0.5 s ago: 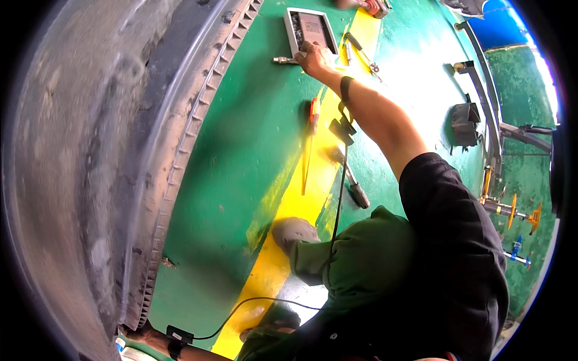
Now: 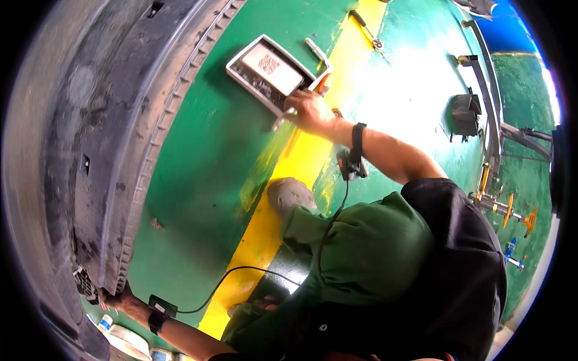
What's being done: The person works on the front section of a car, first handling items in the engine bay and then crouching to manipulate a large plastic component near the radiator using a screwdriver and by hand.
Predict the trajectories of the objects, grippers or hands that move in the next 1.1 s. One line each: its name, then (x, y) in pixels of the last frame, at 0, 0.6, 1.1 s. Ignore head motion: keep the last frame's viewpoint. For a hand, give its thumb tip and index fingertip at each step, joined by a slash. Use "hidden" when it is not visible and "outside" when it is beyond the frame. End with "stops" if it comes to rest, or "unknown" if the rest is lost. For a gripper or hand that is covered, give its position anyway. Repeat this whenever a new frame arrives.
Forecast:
white-rimmed rectangular parts tray with QR card: (270, 74) (244, 130) (250, 121)
silver L-shaped socket wrench: (309, 88) (292, 137) (292, 137)
orange-handled screwdriver: (320, 92) (319, 112) (312, 108)
right hand: (289, 116)/(291, 109) (253, 153)/(243, 146) (261, 137)/(257, 130)

